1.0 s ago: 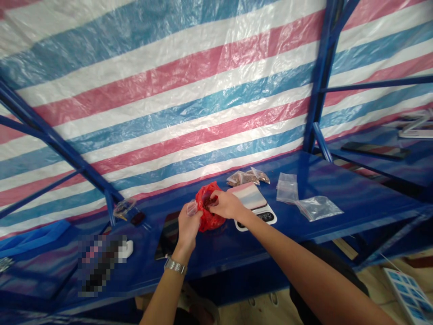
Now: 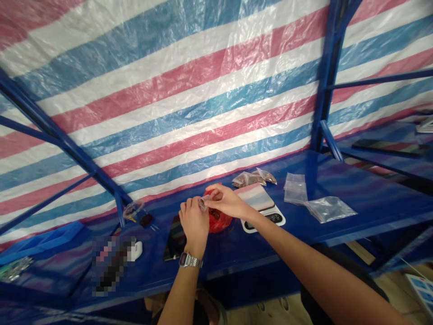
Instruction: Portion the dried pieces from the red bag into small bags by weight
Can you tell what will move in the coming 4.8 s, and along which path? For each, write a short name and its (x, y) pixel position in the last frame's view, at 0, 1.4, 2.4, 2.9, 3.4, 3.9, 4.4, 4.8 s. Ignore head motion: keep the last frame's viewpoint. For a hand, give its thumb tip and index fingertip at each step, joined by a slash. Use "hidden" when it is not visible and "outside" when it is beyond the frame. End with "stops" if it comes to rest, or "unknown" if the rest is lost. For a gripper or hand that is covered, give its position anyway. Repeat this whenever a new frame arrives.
small clear zip bag: (202, 206) (199, 213) (196, 211) (205, 205) (198, 205) (195, 211) (193, 218) (198, 213)
small clear plastic scoop: (208, 198) (217, 202) (212, 196) (209, 197) (209, 194) (215, 210) (214, 213) (217, 208)
red plastic bag of dried pieces: (217, 215) (212, 215) (209, 216) (209, 216) (209, 216) (209, 216) (209, 216) (210, 209)
left hand: (202, 205)/(202, 202) (206, 211)/(204, 214) (200, 210)/(200, 209) (207, 203)/(206, 201) (202, 200)/(201, 200) unknown
right hand: (205, 203)/(205, 192) (227, 202)/(218, 198) (215, 201)/(209, 196) (215, 202)/(202, 200) (215, 195)/(205, 190) (222, 213)/(212, 210) (218, 217)/(211, 212) (222, 212)/(215, 209)

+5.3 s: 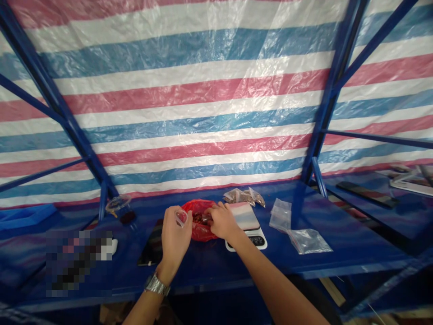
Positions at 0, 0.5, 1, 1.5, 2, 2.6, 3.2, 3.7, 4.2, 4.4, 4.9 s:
small clear zip bag: (181, 218) (193, 220) (190, 220) (192, 220) (194, 218) (199, 212) (203, 209) (192, 223) (193, 216) (193, 213) (205, 207)
small clear plastic scoop: (207, 217) (210, 217) (209, 219) (208, 217) (209, 216) (209, 205) (206, 202) (210, 216) (209, 214) (207, 207) hidden
left hand: (189, 213)/(185, 215) (198, 221)/(194, 219) (192, 228)/(192, 219) (193, 221)/(193, 218) (198, 224)/(198, 218) (199, 214)/(200, 211) (207, 212)/(206, 208) (199, 224)/(196, 224) unknown
right hand: (211, 221)/(206, 215) (213, 220)/(211, 214) (212, 223)/(211, 218) (216, 218)/(211, 212) (215, 219)/(206, 216) (214, 209)/(206, 204) (214, 205)/(200, 202) (217, 216)/(207, 212) (212, 216)/(204, 212) (212, 210)/(206, 204) (216, 206)/(200, 200)

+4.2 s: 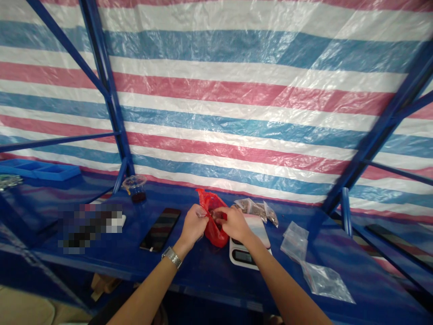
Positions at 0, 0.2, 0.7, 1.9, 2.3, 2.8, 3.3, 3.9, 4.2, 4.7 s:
small clear zip bag: (202, 214) (203, 211) (217, 208) (221, 202) (235, 205) (249, 214) (258, 220) (249, 231) stops
right hand: (221, 219)/(213, 213) (222, 213)/(217, 206) (229, 210)/(215, 200) (232, 203)/(227, 204) (248, 202)/(246, 199) (264, 210)/(266, 203) (272, 218)/(272, 210) (262, 219)/(257, 217) (264, 217)/(259, 217) (272, 217)/(267, 217)

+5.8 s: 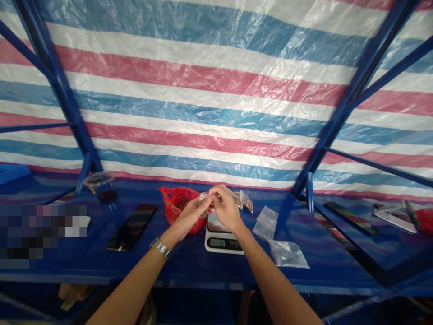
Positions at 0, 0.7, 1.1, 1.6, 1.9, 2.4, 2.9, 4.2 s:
small clear zip bag: (206, 199) (163, 205) (171, 200) (183, 198) (194, 198) (177, 192) (213, 205) (219, 213)
small clear plastic scoop: hidden (190, 208) (188, 205) (188, 193) hidden hidden hidden hidden
left hand: (212, 198)/(213, 200) (171, 203)/(166, 199) (178, 206)/(177, 196) (184, 199)/(186, 194) (195, 200)/(196, 194) (180, 191)/(178, 185) (211, 211)/(213, 192) (203, 205)/(208, 203)
right hand: (213, 195)/(209, 197) (189, 209)/(188, 206) (187, 205)/(184, 204) (189, 195)/(182, 189) (197, 197)/(187, 191) (195, 198)/(193, 184) (215, 208)/(212, 208) (238, 205)/(229, 196)

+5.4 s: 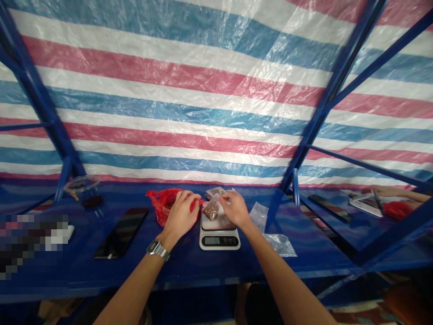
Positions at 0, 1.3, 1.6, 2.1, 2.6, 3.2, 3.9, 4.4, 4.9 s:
small clear zip bag: (213, 209) hidden (159, 201) (161, 199) (176, 197) (185, 198) (187, 201) (184, 199) (189, 200)
small clear plastic scoop: hidden hidden (178, 207) (180, 207) (181, 189) (189, 193) (188, 199) (184, 198) (190, 196)
right hand: (220, 197)/(219, 202) (180, 201)/(185, 197) (181, 207)/(176, 201) (181, 208)/(177, 206) (184, 193)/(183, 187) (194, 198)/(192, 192) (189, 203)/(187, 197) (183, 203)/(183, 197) (192, 201)/(186, 194)

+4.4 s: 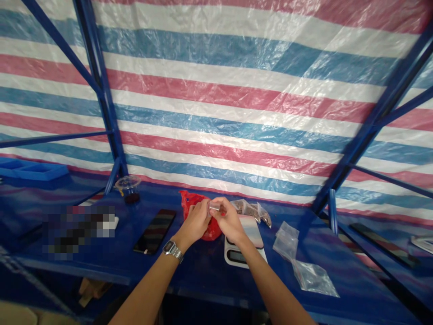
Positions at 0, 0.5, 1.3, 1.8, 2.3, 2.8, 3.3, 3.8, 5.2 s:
small clear zip bag: (212, 207) (216, 208) (201, 196) (223, 201) (244, 227) (247, 229) (246, 228) (245, 228) (205, 212)
small clear plastic scoop: (216, 207) (221, 206) (219, 203) (196, 211) stops
left hand: (210, 213)/(213, 207) (219, 213)/(217, 210) (208, 194)/(205, 193) (223, 206)/(221, 190) (232, 210)/(232, 201) (228, 212)/(230, 205) (217, 213)/(221, 209) (220, 209)/(224, 205) (207, 215)/(210, 211)
right hand: (212, 211)/(212, 205) (220, 210)/(216, 202) (221, 208)/(220, 199) (228, 204)/(226, 203) (251, 215)/(249, 213) (260, 207)/(256, 207) (257, 208)/(253, 207) (249, 212)/(248, 211) (212, 207)/(206, 201)

